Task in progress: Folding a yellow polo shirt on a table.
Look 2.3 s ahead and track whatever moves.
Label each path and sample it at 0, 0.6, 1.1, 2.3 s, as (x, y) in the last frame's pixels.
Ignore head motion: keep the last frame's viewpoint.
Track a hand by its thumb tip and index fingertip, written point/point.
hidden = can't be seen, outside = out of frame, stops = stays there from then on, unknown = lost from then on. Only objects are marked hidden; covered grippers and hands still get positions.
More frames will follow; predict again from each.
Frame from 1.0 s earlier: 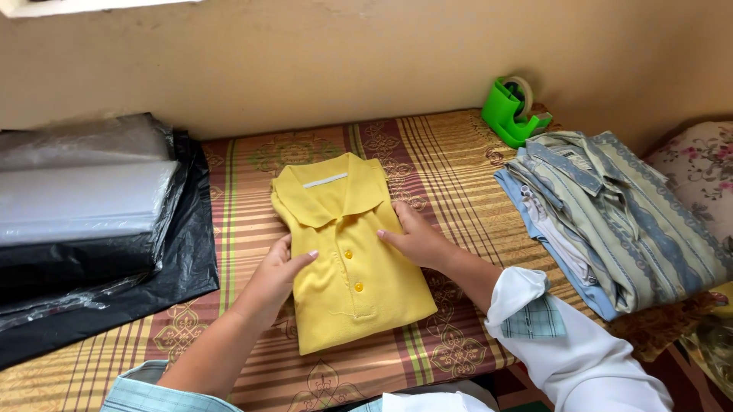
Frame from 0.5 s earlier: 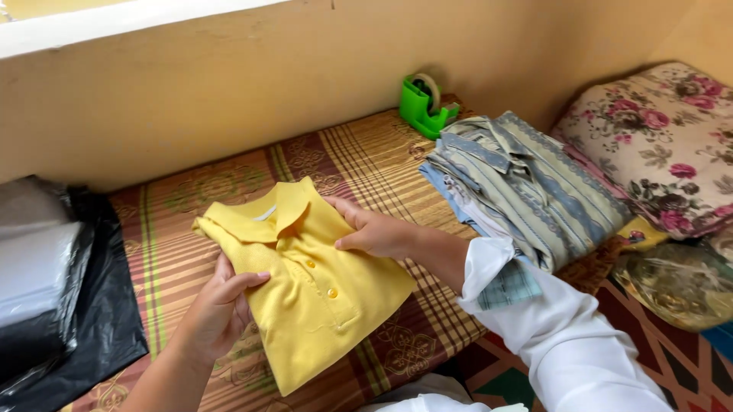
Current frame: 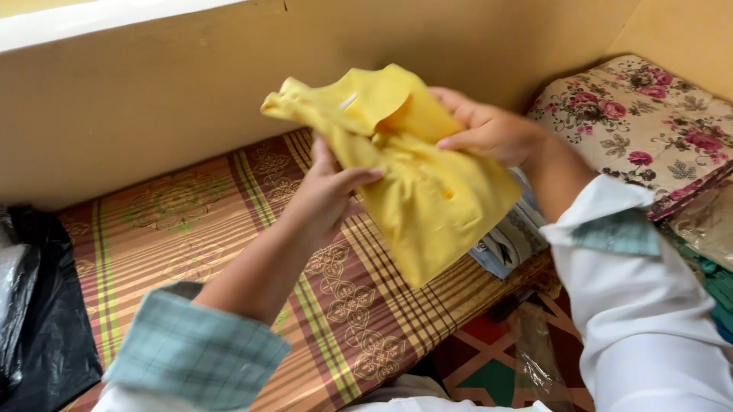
folded yellow polo shirt: (407, 166) (500, 187) (493, 186) (493, 186)
left hand: (375, 175)/(337, 120) (484, 221)/(429, 180) (503, 252)/(447, 203) (192, 385)/(149, 311)
right hand: (449, 149)/(416, 98) (540, 173)/(529, 158) (544, 167)/(552, 139) (435, 163)/(436, 141)

